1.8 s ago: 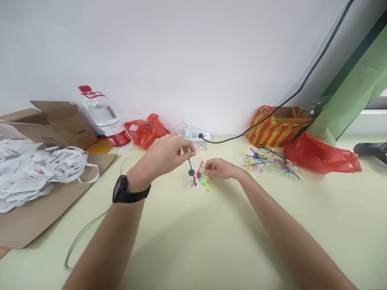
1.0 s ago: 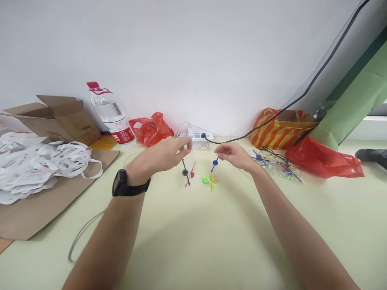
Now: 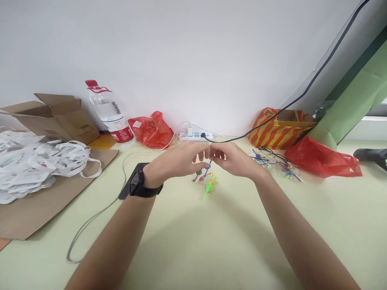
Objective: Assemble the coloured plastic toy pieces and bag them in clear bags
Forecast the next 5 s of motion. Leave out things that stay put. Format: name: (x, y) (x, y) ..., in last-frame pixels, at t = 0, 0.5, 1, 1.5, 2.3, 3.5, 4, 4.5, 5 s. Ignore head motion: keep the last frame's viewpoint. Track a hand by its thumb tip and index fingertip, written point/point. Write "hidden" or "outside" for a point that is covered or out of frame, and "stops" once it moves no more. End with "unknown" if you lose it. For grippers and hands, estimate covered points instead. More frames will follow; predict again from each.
small clear plastic bag: (203, 170) (195, 166) (207, 160) (204, 160) (197, 157) (199, 157) (203, 161) (206, 163) (206, 163)
blue plastic toy piece: (207, 168) (195, 170) (207, 162) (203, 160) (197, 158) (198, 159) (203, 162) (206, 165) (207, 166)
green plastic toy piece: (209, 188) (209, 188) (209, 188) (209, 188) (195, 179) (193, 159) (198, 162) (202, 164) (203, 166)
yellow plastic toy piece: (213, 181) (213, 181) (213, 181) (213, 181) (213, 181) (213, 180) (210, 161) (217, 142) (211, 149)
black plastic toy piece: (198, 172) (192, 169) (205, 162) (201, 158) (195, 156) (197, 156) (202, 158) (205, 162) hidden
red plastic toy piece: (201, 178) (193, 176) (209, 168) (206, 166) hidden hidden hidden hidden hidden
left hand: (206, 165)/(207, 161) (193, 154)/(194, 158) (200, 138)/(198, 125) (209, 163)/(210, 158) (205, 162)/(203, 158) (207, 162)/(204, 156) (212, 166)/(209, 160) (215, 170)/(213, 164) (216, 170)/(214, 163)
right hand: (216, 158)/(210, 161) (208, 160)/(201, 157) (218, 148)/(215, 151) (220, 145)/(214, 141) (197, 176)/(200, 178) (220, 180)/(213, 177) (215, 164)/(215, 166) (218, 140)/(214, 142) (215, 145)/(212, 146)

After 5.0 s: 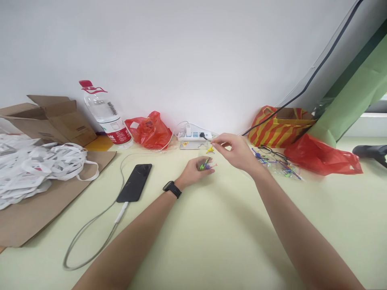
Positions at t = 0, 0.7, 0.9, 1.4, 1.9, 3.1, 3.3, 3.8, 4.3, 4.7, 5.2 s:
small clear plastic bag: (206, 164) (205, 163) (205, 162) (208, 163) (207, 162) (205, 158) (207, 157) stops
green plastic toy piece: (202, 167) (202, 167) (201, 166) (206, 163) (201, 165) (201, 164) (204, 163) (203, 158) (209, 159) (211, 166) (207, 164)
yellow plastic toy piece: (210, 149) (205, 162) (204, 161) (205, 160) (204, 162) (206, 157) (206, 156) (208, 153) (210, 156) stops
left hand: (216, 171)/(214, 164) (215, 172)/(213, 163) (213, 172)/(213, 161) (211, 168)/(213, 160) (210, 154)/(209, 153) (207, 145)/(206, 146) (205, 141)/(204, 142) (205, 139)/(203, 141) (203, 145)/(202, 140) (201, 145)/(203, 138) (196, 141)/(202, 137)
right hand: (214, 145)/(211, 146) (209, 151)/(209, 154) (211, 153)/(212, 151) (214, 155)/(213, 156) (213, 152)/(212, 142) (212, 153)/(210, 145) (216, 150)/(214, 142) (216, 142)/(218, 145) (220, 143)/(217, 139) (225, 142)/(223, 143) (224, 142)/(221, 143)

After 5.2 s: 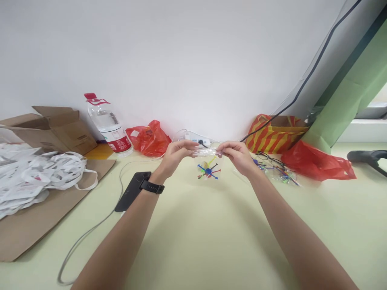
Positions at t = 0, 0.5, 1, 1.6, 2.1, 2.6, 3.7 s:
green plastic toy piece: (205, 171) (210, 176) (203, 176) (202, 175) (200, 172) (199, 171) (200, 165)
red plastic toy piece: (209, 174) (213, 176) (206, 181) (205, 180) (202, 176) (205, 176) (206, 171)
left hand: (195, 149)/(200, 145) (207, 157)/(205, 154) (203, 160)/(202, 156) (201, 158)/(201, 155) (203, 156)/(203, 156) (198, 153)/(200, 150) (197, 151)/(196, 148)
right hand: (221, 150)/(218, 151) (222, 152)/(218, 153) (211, 157)/(211, 158) (211, 157)/(212, 158) (212, 156)/(212, 156) (216, 151)/(214, 148) (219, 150)/(218, 147)

